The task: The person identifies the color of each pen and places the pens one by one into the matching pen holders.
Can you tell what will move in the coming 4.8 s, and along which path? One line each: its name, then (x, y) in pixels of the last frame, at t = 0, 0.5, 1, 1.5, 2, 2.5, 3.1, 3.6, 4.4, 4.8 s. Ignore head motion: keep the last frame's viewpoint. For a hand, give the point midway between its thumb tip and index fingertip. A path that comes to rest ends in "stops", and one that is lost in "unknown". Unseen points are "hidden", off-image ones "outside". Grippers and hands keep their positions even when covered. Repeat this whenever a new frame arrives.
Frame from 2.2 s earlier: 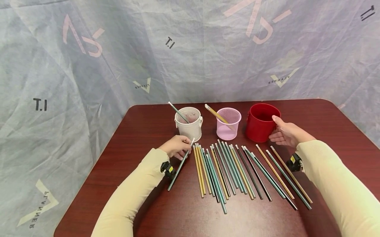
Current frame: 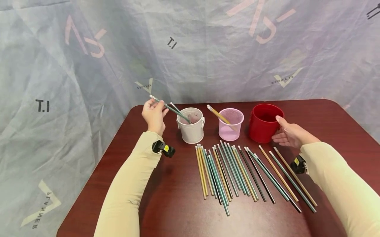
teal pencil: (171, 109) (177, 114) stops
yellow pencil: (200, 172) (200, 172) (200, 172) (200, 172) (200, 172) (200, 172) (201, 172) (198, 172) (197, 151) (200, 124)
left hand: (161, 99) (173, 107) (177, 112) (175, 113) (181, 127) (197, 154) (199, 160) (197, 163) (199, 146) (199, 119)

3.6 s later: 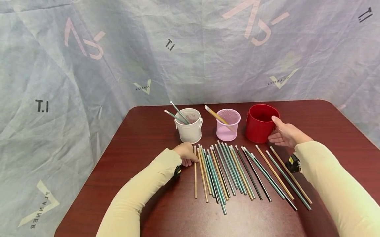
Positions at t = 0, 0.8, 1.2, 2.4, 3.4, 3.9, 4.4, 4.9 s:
yellow pencil: (195, 172) (194, 151) (197, 124) (214, 104) (220, 119) stops
left hand: (195, 163) (197, 146) (196, 119) (212, 100) (222, 117) (219, 120) (212, 138) (197, 159)

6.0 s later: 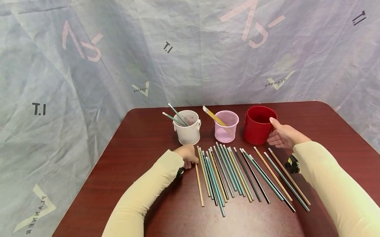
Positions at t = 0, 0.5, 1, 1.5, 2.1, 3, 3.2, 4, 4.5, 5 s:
yellow pencil: (199, 179) (191, 165) (197, 130) (193, 106) (214, 104) (222, 120) (220, 120) stops
left hand: (195, 164) (200, 149) (194, 119) (181, 95) (209, 95) (220, 115) (219, 116) (201, 150) (199, 161) (197, 162)

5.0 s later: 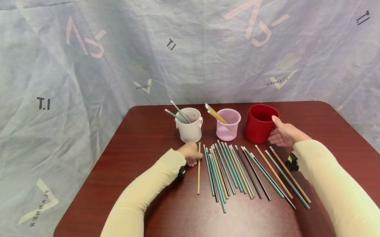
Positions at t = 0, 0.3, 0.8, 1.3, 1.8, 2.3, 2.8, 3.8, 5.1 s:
yellow pencil: (199, 169) (197, 158) (192, 130) (188, 100) (208, 100) (223, 111) (220, 118) (216, 117) (216, 117)
left hand: (198, 159) (202, 152) (194, 126) (184, 95) (208, 97) (222, 110) (219, 114) (216, 122) (207, 158)

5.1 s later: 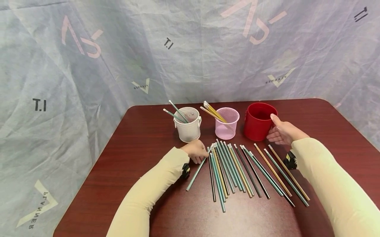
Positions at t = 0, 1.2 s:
teal pencil: (200, 167) (170, 93)
left hand: (206, 158) (166, 83)

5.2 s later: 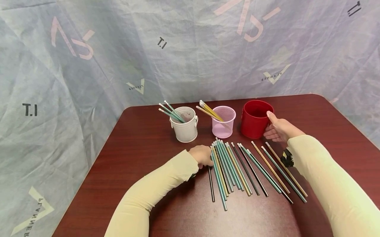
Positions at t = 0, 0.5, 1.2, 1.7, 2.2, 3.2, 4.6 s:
black pencil: (210, 175) (205, 174) (212, 127) (220, 94) (231, 90) (247, 106) (249, 112)
left hand: (209, 164) (207, 165) (214, 128) (220, 93) (230, 90) (248, 104) (247, 112)

